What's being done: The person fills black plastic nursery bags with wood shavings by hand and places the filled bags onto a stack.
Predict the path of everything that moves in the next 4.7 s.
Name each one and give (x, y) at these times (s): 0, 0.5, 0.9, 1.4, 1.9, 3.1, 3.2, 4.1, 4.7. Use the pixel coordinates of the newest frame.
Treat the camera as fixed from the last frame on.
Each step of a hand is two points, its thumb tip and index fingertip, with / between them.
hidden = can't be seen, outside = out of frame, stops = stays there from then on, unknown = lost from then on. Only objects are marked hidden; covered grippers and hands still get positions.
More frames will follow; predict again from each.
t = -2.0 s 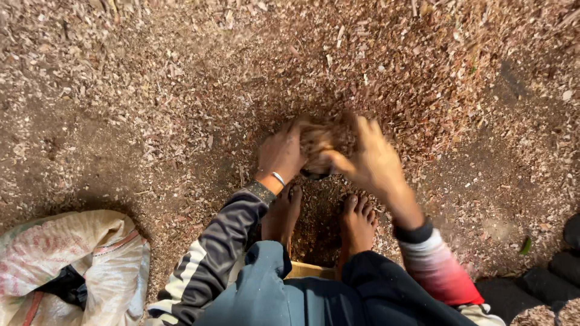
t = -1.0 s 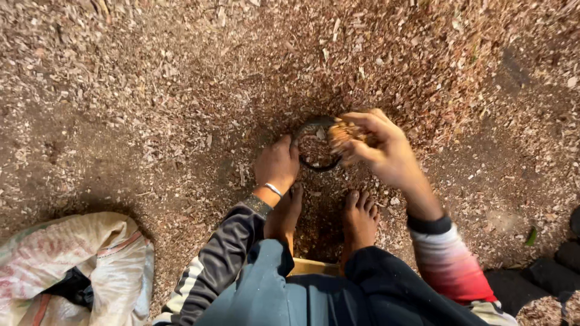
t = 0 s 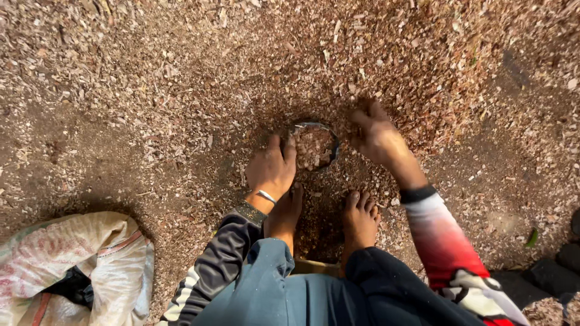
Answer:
left hand: (293, 142)/(280, 139) (291, 146)/(281, 138) (299, 149)/(279, 141) (309, 142)/(291, 121) (305, 145)/(291, 125) (292, 151)/(286, 145) (295, 156)/(283, 155) (295, 152)/(274, 149) (290, 139)/(285, 140)
right hand: (352, 133)/(345, 118) (328, 156)/(331, 138) (355, 142)/(346, 128) (378, 157)/(379, 148) (352, 146)/(349, 126) (330, 152)/(330, 138) (334, 140)/(333, 126) (369, 117)/(360, 94) (358, 130)/(354, 116)

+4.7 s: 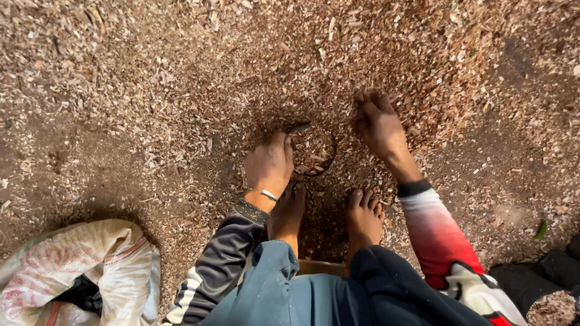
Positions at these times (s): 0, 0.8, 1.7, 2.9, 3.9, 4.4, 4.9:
left hand: (290, 139)/(284, 141) (302, 141)/(279, 137) (294, 156)/(274, 148) (288, 151)/(279, 136) (292, 155)/(276, 148) (291, 160)/(283, 162) (298, 153)/(275, 151)
right hand: (358, 127)/(354, 113) (366, 145)/(361, 120) (346, 113)/(352, 109) (324, 142)/(317, 118) (341, 151)/(334, 133) (332, 160)/(331, 147) (347, 152)/(345, 142)

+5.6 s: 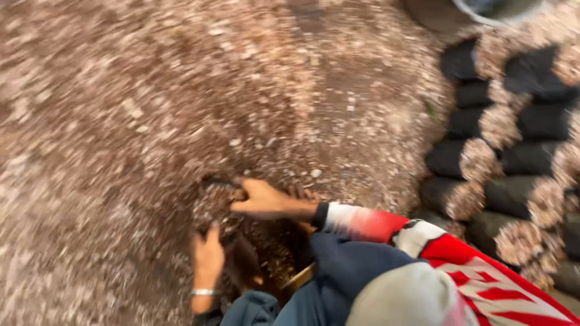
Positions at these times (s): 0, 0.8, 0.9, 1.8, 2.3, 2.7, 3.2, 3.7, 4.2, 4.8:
black plastic nursery bag: (218, 205) (517, 107) (526, 109) (534, 98) (504, 76) hidden hidden hidden hidden hidden
left hand: (215, 226)/(209, 221) (265, 226)/(262, 213) (264, 224)/(261, 214) (258, 229)/(255, 220) (251, 236)/(248, 226) (240, 238)/(238, 229) (240, 243)/(238, 235) (191, 297)/(186, 290) outside outside
right hand: (234, 208)/(222, 184) (546, 115)/(543, 106) (561, 114)/(570, 116) (313, 198)/(311, 180) (289, 211)/(283, 195) (256, 93)/(258, 60) (247, 162)/(252, 131) (223, 213)/(209, 199) (204, 272)/(189, 265) (222, 251)/(204, 245)

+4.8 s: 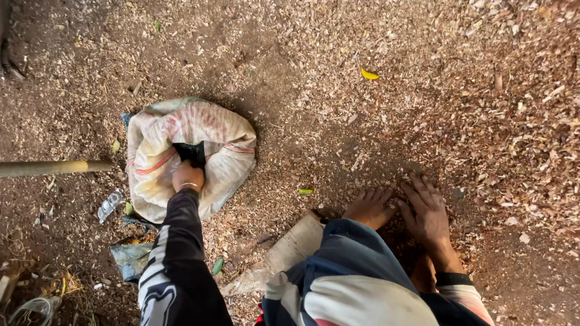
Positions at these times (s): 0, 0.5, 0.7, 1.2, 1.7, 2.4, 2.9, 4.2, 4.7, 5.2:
black plastic nursery bag: hidden hidden (184, 150) (403, 184) (447, 200) (471, 196) (456, 189) (465, 188) (478, 200) (461, 191)
left hand: (194, 170)/(194, 169) (210, 149)/(206, 152) (189, 147)/(184, 154) (389, 157)/(385, 175) (445, 194)/(443, 188) (468, 172)/(461, 168) (446, 185)/(444, 188) (445, 188)/(445, 178) (466, 174)/(466, 181) (443, 156)/(443, 169)
right hand: (398, 202)/(402, 185) (398, 201)/(403, 186) (405, 206)/(406, 189) (405, 191)/(416, 160) (480, 202)/(472, 214) (465, 216)/(474, 213) (457, 205)/(465, 192) (447, 204)/(446, 195) (480, 194)/(474, 193) (461, 201)/(471, 184)

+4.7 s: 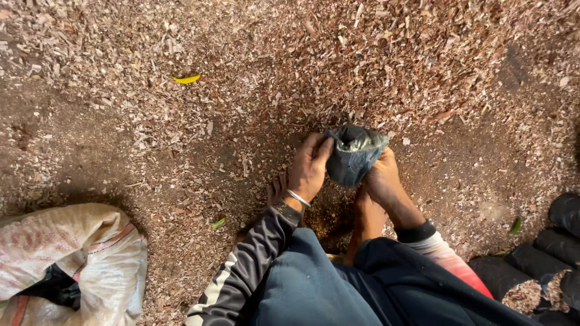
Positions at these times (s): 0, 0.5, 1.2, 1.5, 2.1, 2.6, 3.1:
black plastic nursery bag: (353, 155) (336, 156) (333, 143) (338, 156) (340, 145) (357, 154) (333, 132)
left hand: (330, 140)/(336, 143) (305, 130)/(313, 140) (289, 130)/(296, 130) (301, 131)/(310, 131) (309, 138)/(316, 141) (321, 150)/(329, 151) (315, 140)/(305, 126)
right hand: (352, 147)/(347, 148) (340, 169)/(340, 147) (355, 163)/(349, 155) (372, 142)/(343, 145) (381, 140)/(369, 138) (378, 141)/(379, 120) (338, 174)/(322, 157)

